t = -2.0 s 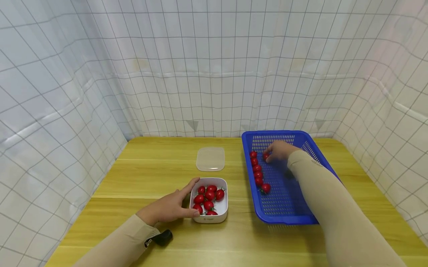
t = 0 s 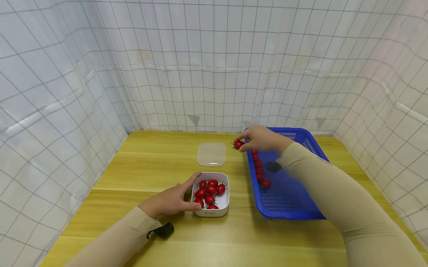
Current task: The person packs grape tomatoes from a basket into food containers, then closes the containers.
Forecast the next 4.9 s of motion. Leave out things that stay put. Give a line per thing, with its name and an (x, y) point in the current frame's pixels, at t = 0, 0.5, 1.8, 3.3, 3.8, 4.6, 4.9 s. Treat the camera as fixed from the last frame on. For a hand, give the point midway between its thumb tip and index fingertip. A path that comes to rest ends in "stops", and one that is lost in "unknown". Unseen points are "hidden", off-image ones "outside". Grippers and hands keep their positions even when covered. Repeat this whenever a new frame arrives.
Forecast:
red grape tomato: (239, 145) (216, 164) (206, 184) stops
right hand: (229, 147) (208, 167) (202, 175) (247, 151) stops

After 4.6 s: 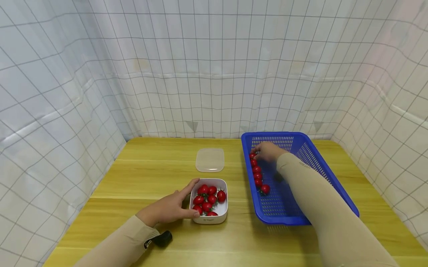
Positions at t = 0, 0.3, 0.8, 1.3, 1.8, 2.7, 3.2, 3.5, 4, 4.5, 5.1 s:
red grape tomato: (253, 156) (253, 156) (254, 153) (258, 142) (241, 143) (215, 168) (210, 176) (210, 178) (208, 182) (205, 189) (205, 198)
right hand: (245, 156) (246, 156) (247, 155) (251, 143) (234, 145) (209, 170) (203, 178) (203, 180) (202, 183) (199, 186) (223, 154)

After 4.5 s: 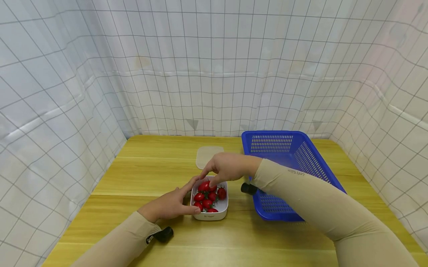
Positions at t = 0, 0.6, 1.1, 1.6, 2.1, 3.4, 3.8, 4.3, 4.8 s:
red grape tomato: (205, 186) (205, 195) stops
right hand: (199, 183) (223, 151) (249, 155) (246, 159) stops

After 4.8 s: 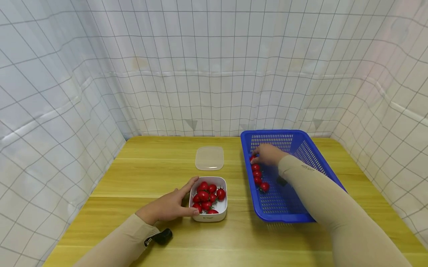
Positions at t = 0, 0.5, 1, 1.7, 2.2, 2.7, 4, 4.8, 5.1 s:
red grape tomato: (253, 158) (252, 158) (253, 157) (253, 140) (220, 165) (211, 180) (208, 185) (206, 188) (206, 209)
right hand: (245, 160) (244, 161) (245, 160) (245, 146) (212, 169) (204, 184) (199, 188) stops

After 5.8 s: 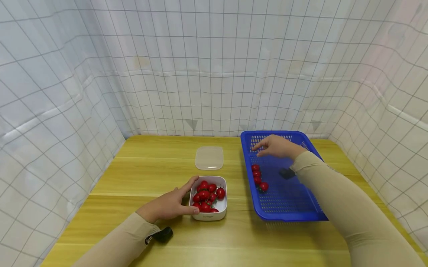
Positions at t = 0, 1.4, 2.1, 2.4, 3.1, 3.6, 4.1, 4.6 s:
red grape tomato: (255, 168) (254, 167) (254, 166) (254, 166) (254, 167) (254, 166) (256, 158) (255, 149)
right hand: (247, 154) (247, 167) (247, 167) (247, 167) (247, 167) (247, 167) (249, 160) (247, 151)

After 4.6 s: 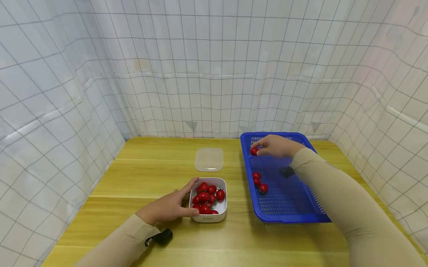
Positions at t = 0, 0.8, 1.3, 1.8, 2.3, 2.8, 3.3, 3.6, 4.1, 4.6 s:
red grape tomato: (254, 151) (220, 170) (214, 178) (214, 179) (214, 182) (221, 206) stops
right hand: (246, 152) (213, 172) (207, 179) (207, 182) (206, 184) (208, 175) (240, 153) (249, 161) (250, 171) (249, 176)

